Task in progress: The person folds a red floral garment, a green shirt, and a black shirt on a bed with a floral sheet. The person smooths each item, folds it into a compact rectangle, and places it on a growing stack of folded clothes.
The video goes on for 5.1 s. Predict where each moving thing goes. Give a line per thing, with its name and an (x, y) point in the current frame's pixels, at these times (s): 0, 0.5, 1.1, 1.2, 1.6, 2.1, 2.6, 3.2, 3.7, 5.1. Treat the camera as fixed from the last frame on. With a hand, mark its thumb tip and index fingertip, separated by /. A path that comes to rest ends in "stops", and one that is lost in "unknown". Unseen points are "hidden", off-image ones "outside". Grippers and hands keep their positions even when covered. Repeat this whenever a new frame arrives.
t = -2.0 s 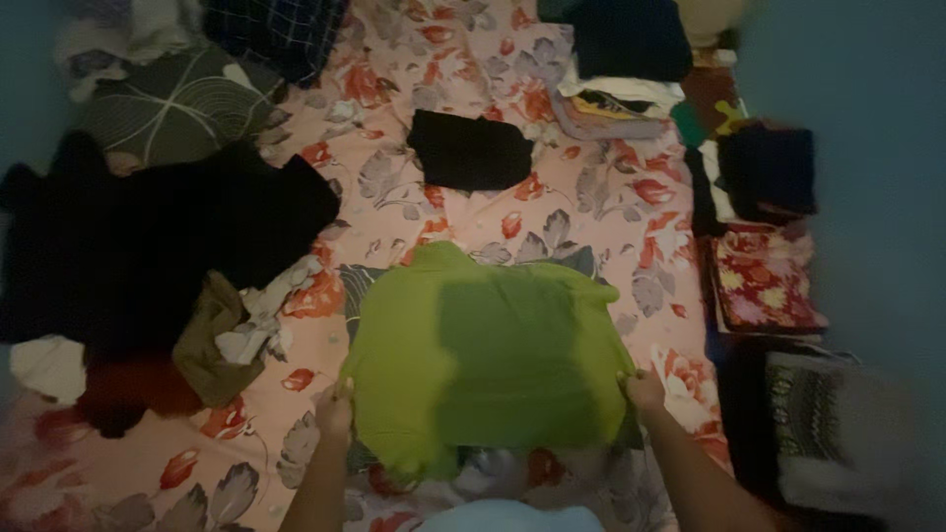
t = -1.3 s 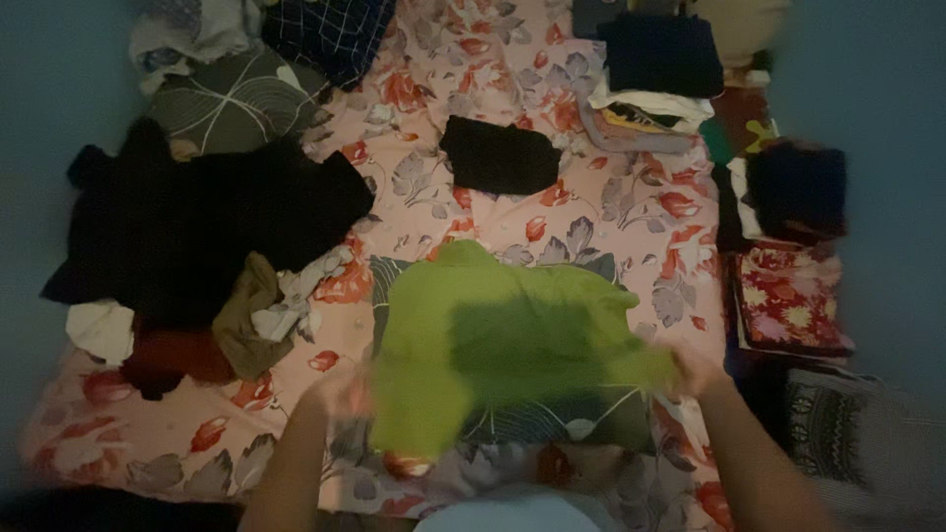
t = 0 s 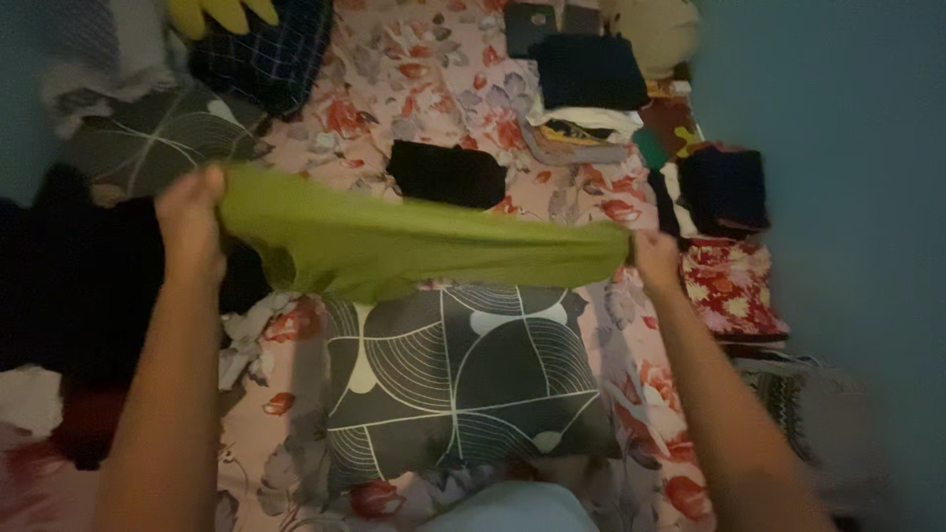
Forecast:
green shirt: (414, 244) (441, 262) (442, 256) (449, 240) (450, 210) (451, 336) (439, 343) (422, 312) (414, 232) (454, 307)
left hand: (219, 180)/(228, 181) (456, 198)/(423, 158) (370, 223)/(360, 184) (355, 216)/(354, 184) (347, 153)/(354, 137) (318, 312)/(324, 322) (413, 424)/(421, 424) (361, 324)/(377, 330) (274, 236)/(303, 235) (320, 339)/(326, 336)
right hand: (632, 237)/(624, 244) (451, 175)/(452, 150) (537, 222)/(544, 211) (552, 178)/(546, 171) (568, 148)/(560, 140) (462, 402)/(456, 396) (550, 309)/(552, 312) (527, 269)/(526, 264) (626, 212)/(612, 206) (568, 312)/(560, 306)

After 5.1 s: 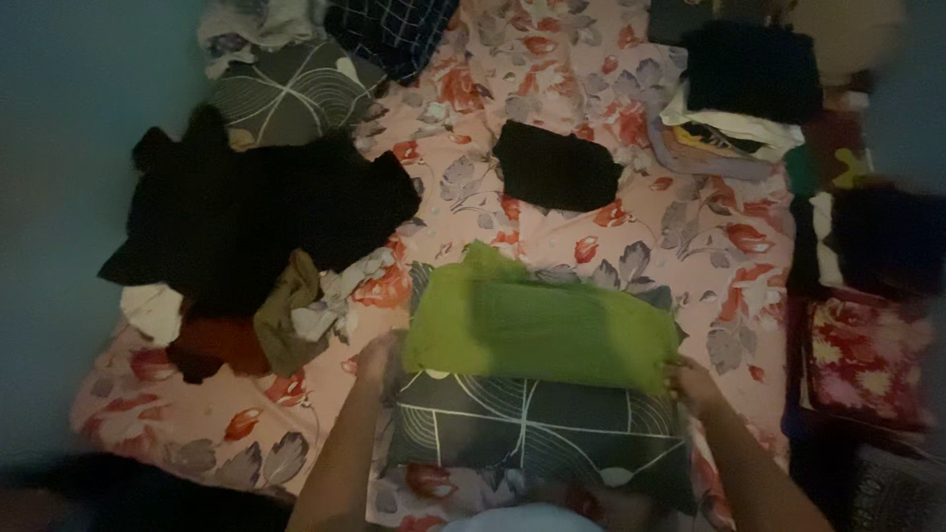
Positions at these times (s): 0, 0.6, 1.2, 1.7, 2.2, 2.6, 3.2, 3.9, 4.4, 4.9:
green shirt: (535, 328) (541, 313) (607, 300) (588, 278) (558, 276) (549, 336) (540, 360) (534, 369) (549, 362) (546, 362)
left hand: (398, 329)/(402, 327) (388, 295)/(388, 299) (416, 255)/(426, 241) (385, 220)/(376, 193) (359, 193)/(358, 173) (362, 322)/(366, 313) (391, 407)/(391, 387) (428, 355)/(422, 352) (451, 316)/(453, 315) (422, 353)/(434, 352)
right hand: (660, 363)/(651, 353) (717, 347)/(709, 354) (778, 277)/(765, 260) (793, 276)/(790, 256) (767, 298)/(771, 284) (748, 387)/(750, 390) (682, 440)/(682, 434) (639, 398)/(642, 384) (516, 335)/(509, 332) (512, 357)/(501, 365)

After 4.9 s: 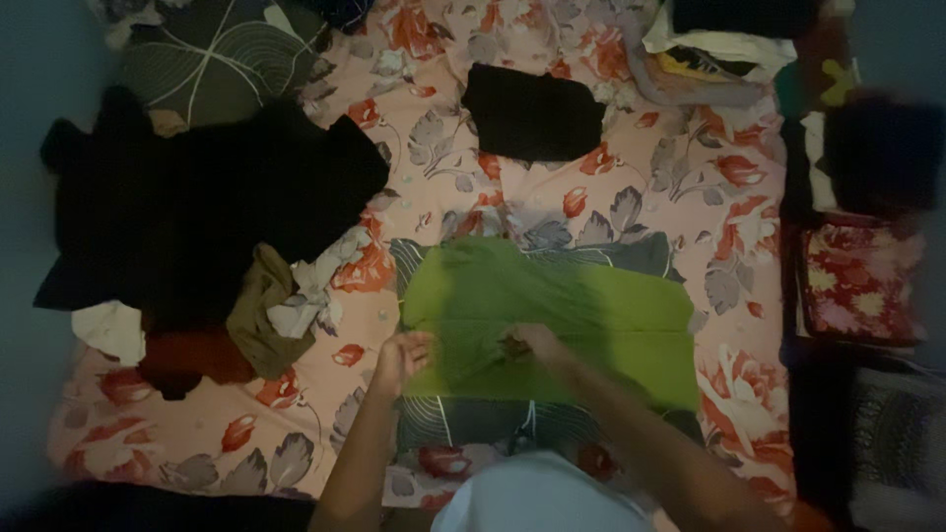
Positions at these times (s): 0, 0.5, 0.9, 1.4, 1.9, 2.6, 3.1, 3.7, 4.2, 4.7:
green shirt: (547, 328) (544, 326) (542, 322) (533, 328) (536, 329) (554, 345) (543, 348) (541, 367) (544, 360) (548, 358)
left hand: (417, 335)/(429, 332) (395, 332)/(398, 316) (403, 375)/(401, 367) (408, 346)/(408, 348) (401, 379)/(392, 371) (448, 270)/(458, 278) (450, 289)/(450, 305) (459, 394)/(422, 357) (438, 366)/(416, 343) (403, 340)/(400, 339)
right hand: (510, 328)/(500, 337) (551, 331)/(545, 316) (621, 331)/(620, 329) (643, 340)/(646, 330) (680, 342)/(693, 341) (659, 298)/(648, 299) (631, 297)/(636, 306) (657, 320)/(712, 322) (686, 353)/(694, 353) (692, 320)/(684, 334)

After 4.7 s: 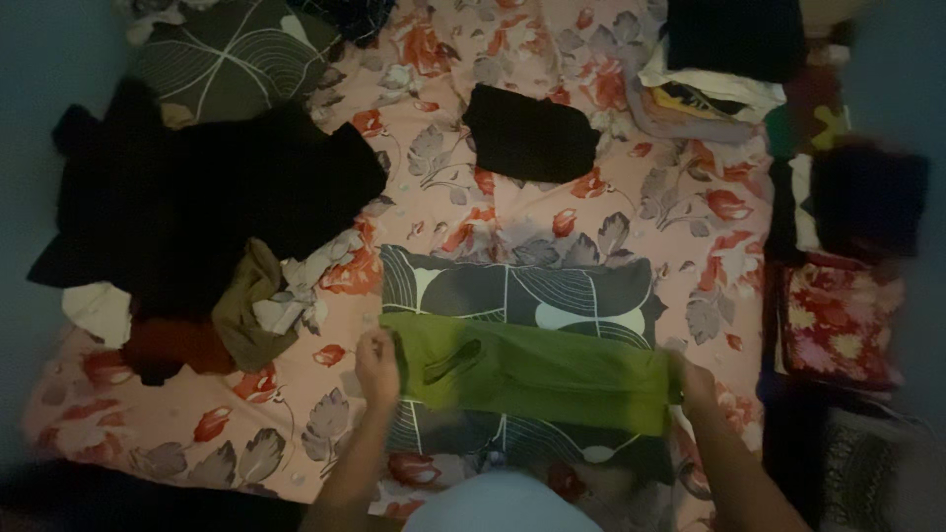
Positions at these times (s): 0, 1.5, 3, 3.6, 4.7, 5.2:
left hand: (389, 341)/(386, 339) (386, 337)/(385, 337) (369, 375)/(377, 363) (398, 354)/(380, 348) (415, 359)/(406, 357) (409, 338)/(405, 342)
right hand: (672, 349)/(663, 362) (498, 351)/(499, 358) (685, 425)/(680, 429) (532, 354)/(539, 334) (484, 366)/(486, 343) (476, 379)/(484, 367)

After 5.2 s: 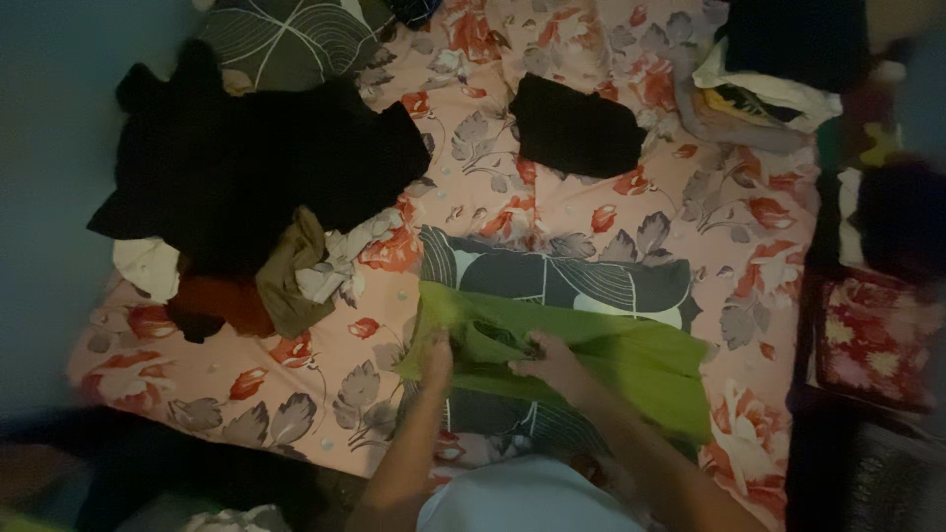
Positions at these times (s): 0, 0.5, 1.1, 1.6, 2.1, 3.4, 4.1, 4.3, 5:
green shirt: (556, 358) (556, 362) (548, 375) (544, 368) (552, 364) (551, 373) (551, 352) (550, 352) (549, 361)
left hand: (443, 324)/(438, 327) (439, 342)/(443, 343) (435, 324)/(444, 327) (463, 343)/(450, 343) (438, 326)/(440, 336) (439, 360)/(430, 370) (426, 307)/(429, 301) (436, 323)/(433, 319) (444, 356)/(432, 357)
right hand: (512, 366)/(519, 355) (563, 372)/(561, 367) (693, 374)/(691, 368) (697, 371)/(702, 375) (694, 372)/(696, 374) (646, 372)/(653, 371) (532, 339)/(528, 353) (537, 345)/(537, 348) (498, 376)/(504, 359)

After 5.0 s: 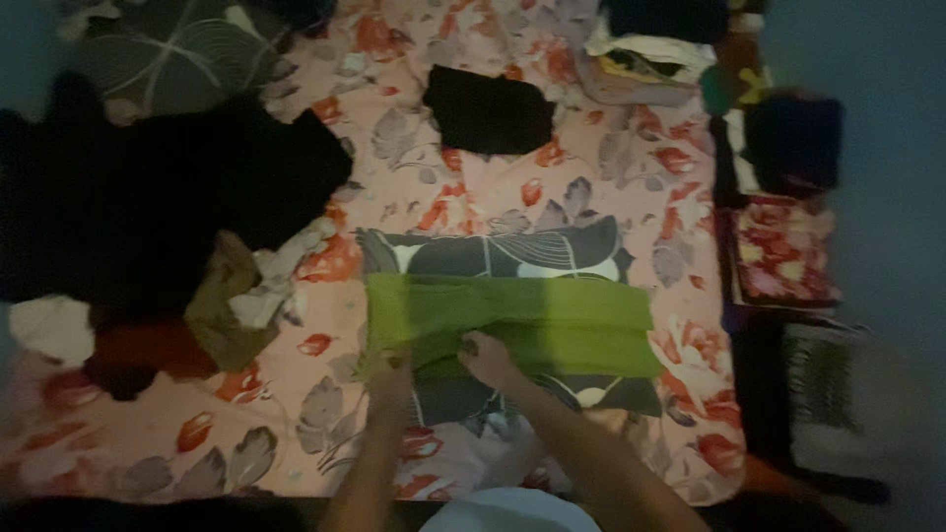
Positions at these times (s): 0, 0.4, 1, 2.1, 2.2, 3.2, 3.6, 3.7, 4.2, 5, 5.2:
green shirt: (507, 328) (507, 332) (514, 335) (472, 327) (468, 330) (506, 309) (502, 312) (496, 317) stops
left hand: (405, 348)/(393, 352) (419, 339)/(403, 320) (569, 321)/(559, 312) (529, 329)/(513, 305) (535, 333)/(523, 307) (525, 290)/(527, 294) (449, 324)/(464, 315) (441, 323)/(458, 318) (455, 334)/(431, 326) (417, 313)/(431, 314) (428, 339)/(437, 342)
right hand: (461, 353)/(464, 337) (618, 327)/(613, 340) (631, 316)/(630, 308) (563, 290)/(569, 298) (561, 293)/(566, 303) (552, 311)/(540, 300) (565, 324)/(556, 325) (573, 321)/(564, 325) (530, 314)/(536, 299) (534, 370)/(509, 353) (531, 328)/(525, 313)

